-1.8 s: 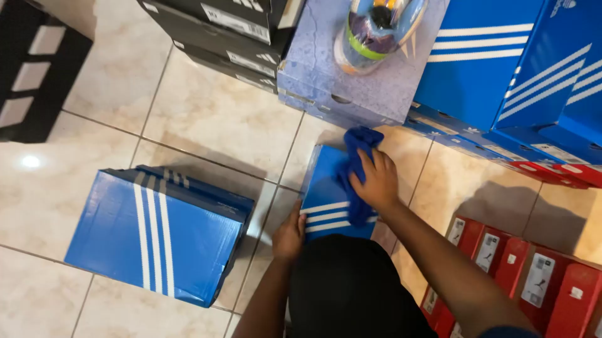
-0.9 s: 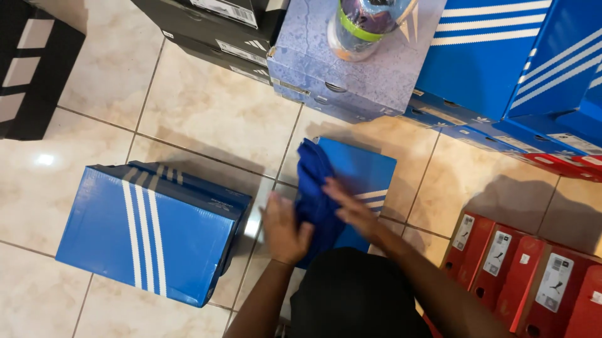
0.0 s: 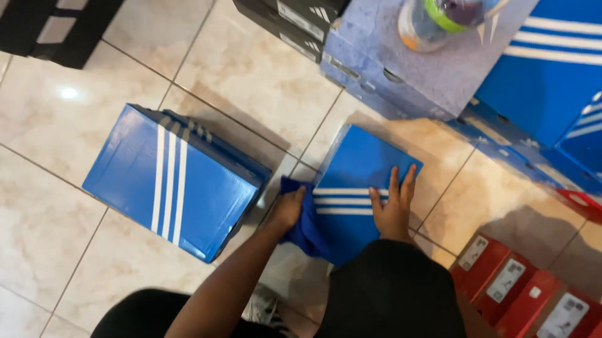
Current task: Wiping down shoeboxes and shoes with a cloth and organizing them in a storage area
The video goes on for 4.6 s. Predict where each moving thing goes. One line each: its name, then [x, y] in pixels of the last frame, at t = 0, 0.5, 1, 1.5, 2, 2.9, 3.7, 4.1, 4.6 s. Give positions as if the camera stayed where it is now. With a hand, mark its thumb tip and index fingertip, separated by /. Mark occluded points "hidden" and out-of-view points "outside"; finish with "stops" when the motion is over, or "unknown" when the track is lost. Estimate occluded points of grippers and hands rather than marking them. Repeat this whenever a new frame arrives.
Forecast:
blue cleaning cloth: [301, 221] [334, 156] [348, 198] [328, 170] [375, 188] [332, 258] [359, 208] [313, 136] [312, 139]
blue Adidas shoebox with white stripes: [359, 195] [354, 194] [355, 189] [352, 183] [345, 185] [341, 187] [341, 181] [329, 185] [327, 174]
left hand: [305, 188]/[305, 200] [359, 185]/[358, 164] [305, 182]/[301, 176] [298, 182]/[296, 181] [304, 182]/[298, 174] [303, 185]/[297, 179] [306, 131]/[319, 122] [275, 140]/[277, 114] [275, 135]/[273, 111]
right hand: [369, 189]/[393, 167] [371, 187]/[397, 169] [319, 234]/[319, 203] [310, 181]/[309, 156] [383, 176]/[397, 168] [335, 244]/[341, 240] [350, 207]/[357, 174] [305, 142]/[322, 100] [302, 151]/[315, 106]

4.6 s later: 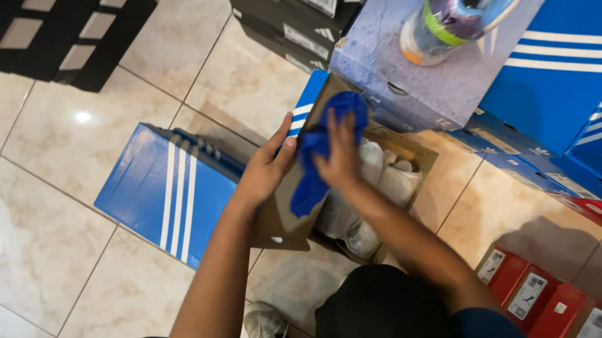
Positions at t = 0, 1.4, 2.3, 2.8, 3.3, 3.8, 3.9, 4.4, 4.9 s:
blue cleaning cloth: [325, 146] [330, 136] [458, 258] [399, 262] [408, 271] [309, 225] [260, 207] [221, 168] [235, 162]
blue Adidas shoebox with white stripes: [346, 178] [344, 179] [402, 205] [395, 196] [338, 229] [53, 263] [29, 265] [97, 226] [121, 211]
left hand: [295, 139]/[292, 115] [300, 135]/[300, 109] [374, 180]/[350, 163] [369, 181]/[345, 169] [303, 240]/[277, 196] [4, 325]/[54, 248] [12, 310]/[62, 249] [66, 249]/[108, 242] [91, 237]/[128, 230]
right hand: [314, 158]/[329, 113] [315, 149]/[333, 104] [476, 246]/[480, 240] [395, 225]/[397, 219] [385, 261]/[383, 237] [229, 222]/[227, 170] [180, 201]/[183, 180] [170, 178]/[175, 156] [186, 168]/[195, 147]

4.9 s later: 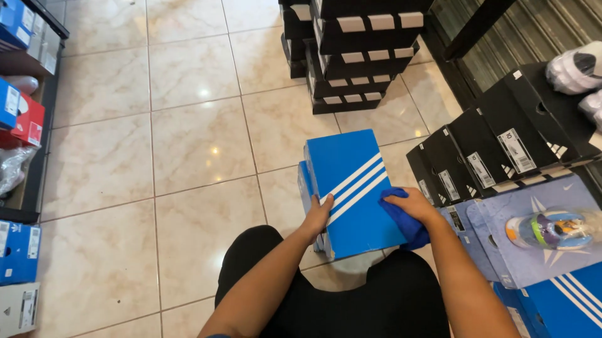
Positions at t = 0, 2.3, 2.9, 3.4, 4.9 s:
blue cleaning cloth: [404, 220] hidden outside outside outside
blue Adidas shoebox with white stripes: [353, 192] [335, 196] stops
blue Adidas shoebox with white stripes: [569, 302] [569, 302] [569, 302] [542, 313] outside

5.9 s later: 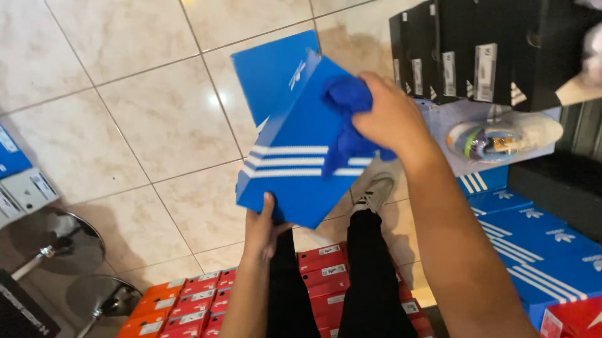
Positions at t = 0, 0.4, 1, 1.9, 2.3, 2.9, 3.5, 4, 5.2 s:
blue cleaning cloth: [348, 122] [295, 154] [243, 164] [214, 171] [287, 125] [300, 107] [320, 118] [322, 238] [174, 173]
blue Adidas shoebox with white stripes: [306, 146] [307, 131] [299, 132] [265, 191] [260, 183] [277, 166] [277, 164] [282, 170] [234, 150]
left hand: [268, 189]/[262, 192] [259, 186]/[229, 176] [263, 203]/[244, 197] [219, 247]/[212, 242] [219, 236]/[199, 234] [236, 219]/[218, 214] [235, 157]/[224, 148] [242, 154]/[234, 144] [97, 152]/[114, 136]
right hand: [361, 122]/[361, 81] [274, 184]/[261, 162] [242, 196]/[223, 179] [203, 197]/[200, 184] [269, 181]/[259, 155] [268, 156]/[269, 121] [314, 115]/[335, 106] [329, 227]/[334, 210] [161, 207]/[168, 181]

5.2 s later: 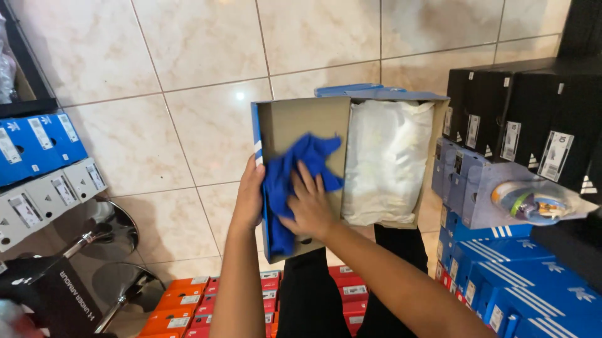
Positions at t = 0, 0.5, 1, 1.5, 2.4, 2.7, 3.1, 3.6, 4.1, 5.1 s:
blue cleaning cloth: [296, 183] [297, 201] [483, 237] [437, 192] [441, 187] [460, 197] [458, 280] [456, 240] [419, 242] [433, 237]
blue Adidas shoebox with white stripes: [348, 169] [340, 168] [353, 170] [315, 158] [326, 152] [333, 136] [330, 94] stops
blue Adidas shoebox with white stripes: [489, 231] [489, 231] [489, 231] [489, 231] [489, 231] [489, 231] [489, 231] [473, 236] [445, 229] [411, 208]
left hand: [262, 165]/[268, 147] [272, 175]/[272, 153] [378, 167]/[346, 144] [352, 159]/[335, 151] [367, 152]/[344, 146] [399, 167]/[364, 155] [419, 255]/[424, 242] [438, 257]/[437, 252] [411, 227]/[401, 215] [411, 201]/[398, 190]
right hand: [281, 214]/[289, 190] [286, 229]/[291, 210] [489, 244]/[493, 231] [432, 190]/[440, 166] [437, 186]/[446, 161] [468, 195]/[470, 182] [468, 277]/[471, 274] [453, 242]/[476, 240] [420, 243]/[430, 236] [439, 238]/[443, 230]

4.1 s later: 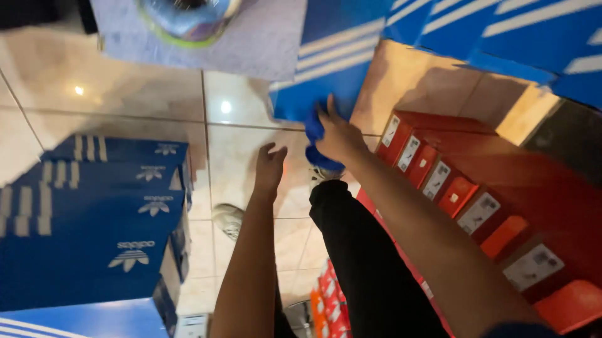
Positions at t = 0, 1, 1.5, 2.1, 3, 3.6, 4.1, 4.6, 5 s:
blue cleaning cloth: [320, 141] [327, 100] [328, 255] hidden hidden outside outside outside outside
blue Adidas shoebox with white stripes: [329, 56] [277, 113] [244, 222] outside outside outside outside outside outside
left hand: [285, 149]/[272, 147] [234, 141]/[234, 136] [170, 311]/[170, 283] outside outside outside outside outside outside
right hand: [319, 142]/[320, 109] [326, 92]/[325, 66] [302, 273]/[344, 189] unknown

